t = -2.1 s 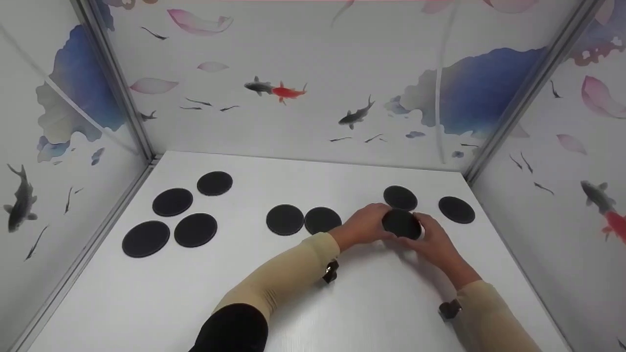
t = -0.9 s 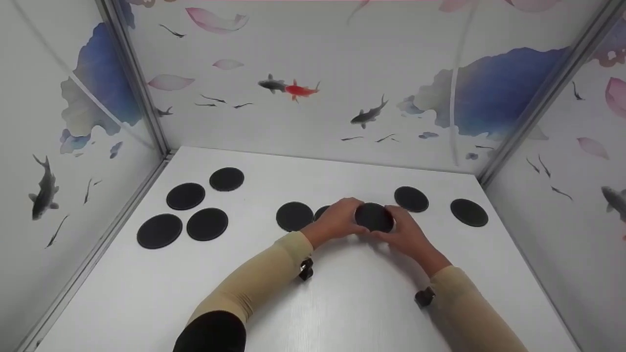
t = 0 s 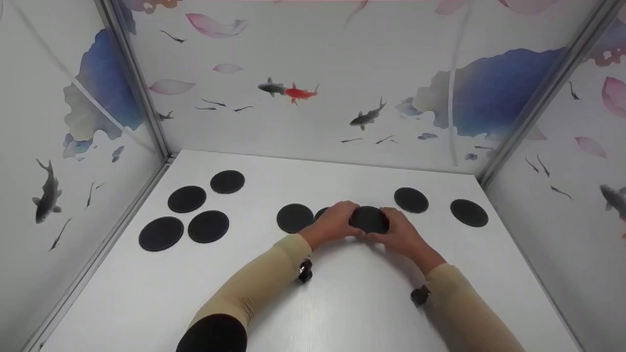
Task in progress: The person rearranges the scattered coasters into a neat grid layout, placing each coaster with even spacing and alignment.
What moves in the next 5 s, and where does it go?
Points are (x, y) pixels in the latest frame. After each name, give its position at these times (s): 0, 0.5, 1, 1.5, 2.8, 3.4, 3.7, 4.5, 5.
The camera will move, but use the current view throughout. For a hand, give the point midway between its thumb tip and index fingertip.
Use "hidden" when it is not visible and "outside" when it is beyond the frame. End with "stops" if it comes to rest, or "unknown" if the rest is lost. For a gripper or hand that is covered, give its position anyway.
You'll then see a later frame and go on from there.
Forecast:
left hand: (366, 223) (365, 227) (365, 230) (365, 230) (364, 229) (364, 229) (363, 229) (341, 222) (312, 227)

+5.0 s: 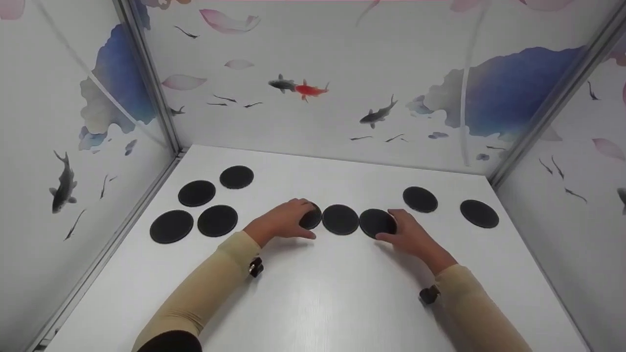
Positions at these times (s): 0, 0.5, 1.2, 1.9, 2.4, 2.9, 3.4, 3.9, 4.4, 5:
round black coaster: (420, 199) (420, 199) (420, 199) (420, 199) (420, 198) (418, 197) (418, 198) (417, 198) (415, 198) (406, 204)
left hand: (320, 224) (305, 231) unknown
right hand: (386, 223) (388, 223) (392, 222) (415, 207) (423, 197) (418, 196) (416, 198) (415, 199) (415, 200) (407, 206)

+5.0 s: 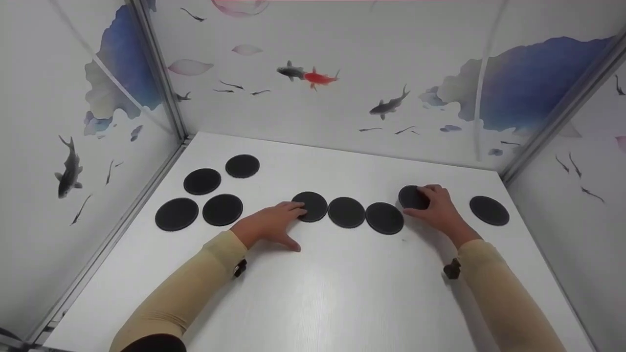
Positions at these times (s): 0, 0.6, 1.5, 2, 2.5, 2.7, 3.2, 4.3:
round black coaster: (415, 198) (404, 209) (388, 236) (386, 246) (386, 249) stops
right hand: (415, 200) (403, 212) (388, 237) (386, 246) (385, 250) stops

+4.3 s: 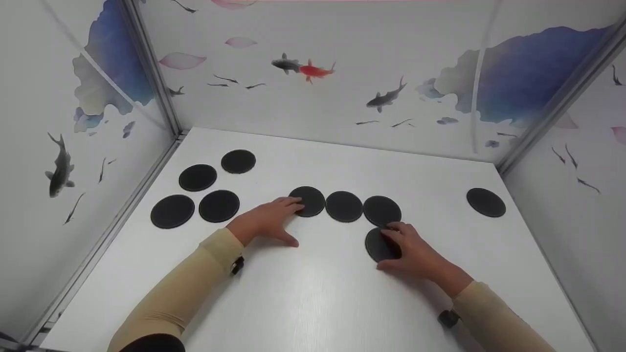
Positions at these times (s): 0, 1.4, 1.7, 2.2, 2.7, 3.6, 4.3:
right hand: (383, 248) (396, 237) stops

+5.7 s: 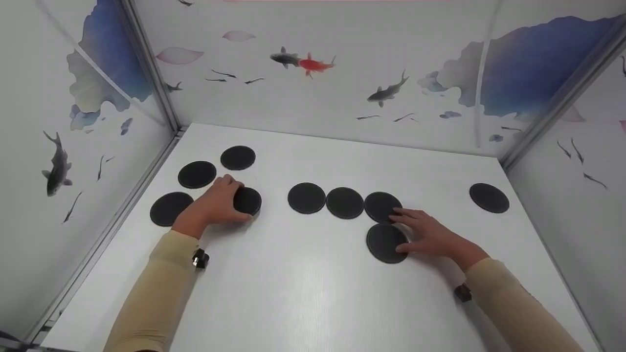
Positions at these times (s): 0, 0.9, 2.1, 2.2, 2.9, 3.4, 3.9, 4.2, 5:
round black coaster: (243, 201) (279, 212) (318, 226) (322, 227) (338, 236) (342, 238) stops
left hand: (253, 203) (290, 213) (328, 227) (331, 228) (347, 235) (351, 238) (353, 239) stops

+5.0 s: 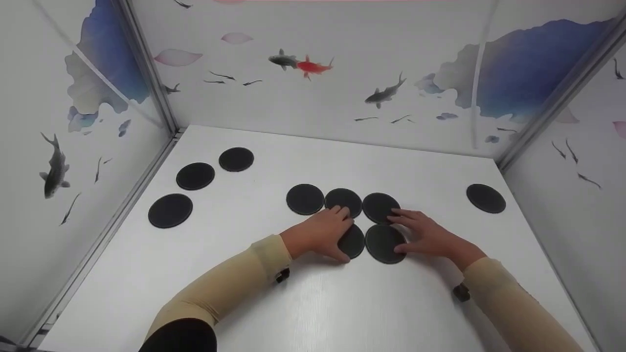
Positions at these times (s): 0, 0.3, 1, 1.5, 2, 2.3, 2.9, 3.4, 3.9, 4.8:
left hand: (354, 241) (353, 242) (353, 242) (346, 229) (306, 203) (270, 190) (226, 185) (209, 175) stops

